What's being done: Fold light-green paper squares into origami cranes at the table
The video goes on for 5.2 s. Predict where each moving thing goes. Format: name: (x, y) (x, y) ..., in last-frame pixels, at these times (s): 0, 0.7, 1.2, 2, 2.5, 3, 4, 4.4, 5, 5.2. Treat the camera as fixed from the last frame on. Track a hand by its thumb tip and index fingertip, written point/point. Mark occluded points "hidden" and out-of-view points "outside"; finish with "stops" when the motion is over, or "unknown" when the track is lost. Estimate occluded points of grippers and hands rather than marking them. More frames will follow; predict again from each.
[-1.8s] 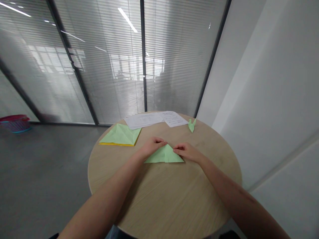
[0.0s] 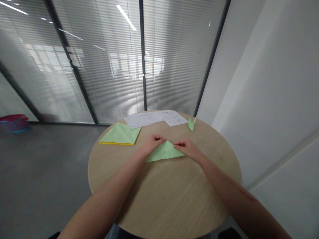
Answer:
partly folded light-green origami paper: (166, 152) (162, 148) (157, 142) (168, 150) (174, 155) (182, 146) (184, 154) stops
left hand: (166, 139)/(165, 142) (162, 136)/(161, 138) (156, 132)/(156, 135) (167, 140)/(166, 142) (172, 144)/(172, 146) (167, 145)/(168, 147) (179, 161)/(185, 150) (176, 157)/(184, 148) (174, 157)/(181, 150) (175, 154)/(181, 150)
right hand: (174, 147)/(173, 148) (176, 147)/(176, 148) (180, 143)/(181, 145) (173, 148)/(175, 150) (174, 144)/(174, 144) (184, 136)/(184, 136) (180, 142)/(179, 143) (179, 144)/(176, 144) stops

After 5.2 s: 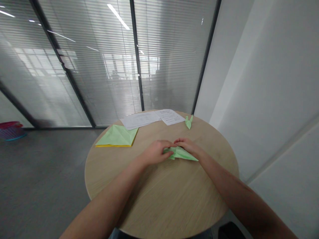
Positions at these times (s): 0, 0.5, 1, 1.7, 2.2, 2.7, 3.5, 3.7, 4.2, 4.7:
partly folded light-green origami paper: (180, 153) (180, 148) (174, 146) (166, 143) (171, 143) (171, 147) (170, 146) (168, 146) (167, 149) (168, 150)
left hand: (172, 153)/(178, 149) (168, 150)/(177, 141) (167, 147)/(171, 143) (164, 141)/(167, 139) (167, 144)/(170, 137) (165, 143)/(169, 136) (164, 142)/(166, 139) (163, 142)/(164, 139) (165, 142)/(165, 141) (167, 149)/(168, 147)
right hand: (175, 145)/(173, 144) (175, 140)/(173, 143) (176, 140)/(170, 141) (167, 146)/(166, 133) (170, 145)/(167, 142) (173, 141)/(169, 135) (175, 146)/(169, 138) (176, 149)/(170, 132) (170, 147)/(168, 148) (170, 145)/(170, 144)

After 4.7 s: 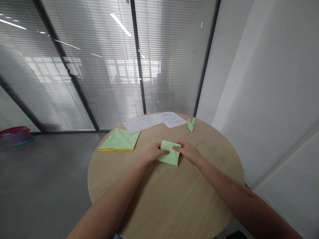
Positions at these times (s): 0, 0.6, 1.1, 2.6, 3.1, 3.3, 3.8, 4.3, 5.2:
partly folded light-green origami paper: (170, 153) (168, 146) (168, 145) (171, 154) (171, 154) (171, 155) (170, 154) (171, 150) (171, 151)
left hand: (169, 152)/(170, 150) (167, 143)/(167, 147) (161, 139)/(159, 142) (167, 146)/(169, 143) (167, 145)/(167, 145) (166, 145)/(167, 146) (165, 144)/(167, 143) (168, 149)/(168, 148) (169, 150)/(167, 152)
right hand: (173, 148)/(173, 147) (171, 151)/(171, 149) (174, 148)/(176, 150) (175, 148)/(172, 140) (174, 148)/(171, 141) (174, 150)/(172, 144) (173, 154)/(170, 150) (174, 148)/(171, 141) (174, 150)/(172, 138)

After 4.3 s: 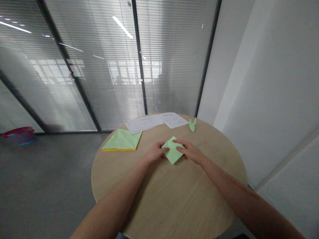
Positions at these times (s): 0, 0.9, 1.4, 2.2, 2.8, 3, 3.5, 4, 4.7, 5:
left hand: (170, 150)/(171, 148) (171, 151)/(170, 152) (169, 149)/(168, 151) (166, 143)/(167, 145) (169, 146)/(168, 145) (169, 148)/(169, 147) (168, 144)/(169, 146) (168, 141)/(170, 143) (169, 147)/(171, 139) (169, 150)/(173, 146)
right hand: (176, 149)/(173, 142) (176, 151)/(174, 139) (176, 150)/(174, 138) (177, 149)/(173, 147) (175, 155)/(177, 156) (175, 155)/(174, 154) (174, 155)/(172, 152) (178, 145)/(176, 145) (180, 143)/(181, 142) (179, 144)/(179, 143)

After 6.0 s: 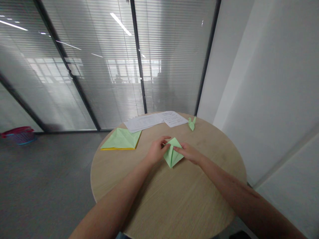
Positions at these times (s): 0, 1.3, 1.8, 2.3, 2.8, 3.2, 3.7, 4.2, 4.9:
partly folded light-green origami paper: (173, 153) (177, 143) (176, 143) (178, 142) (175, 146) (173, 155) (172, 149) (171, 154) (172, 154)
left hand: (169, 145)/(171, 139) (176, 153)/(173, 158) (177, 151)/(174, 154) (176, 153)/(173, 158) (166, 141)/(166, 147) (170, 149)/(167, 152) (168, 143)/(166, 147) (170, 147)/(166, 151) (168, 145)/(169, 145)
right hand: (173, 148)/(171, 151) (179, 139)/(177, 139) unknown

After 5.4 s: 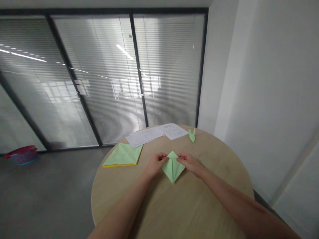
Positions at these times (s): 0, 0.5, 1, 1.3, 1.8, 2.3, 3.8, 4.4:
left hand: (170, 158)/(169, 160) (171, 161)/(172, 157) (170, 161)/(172, 158) (172, 163)/(174, 156) (172, 166)/(174, 158) (172, 162)/(170, 166) (170, 162)/(169, 165) (165, 154)/(165, 157)
right hand: (176, 159)/(173, 159) (177, 159)/(174, 157) (176, 161)/(173, 159) (178, 161)/(175, 159) (176, 161)/(173, 160) (175, 162)/(174, 161) (175, 162)/(178, 169) (178, 157)/(177, 162)

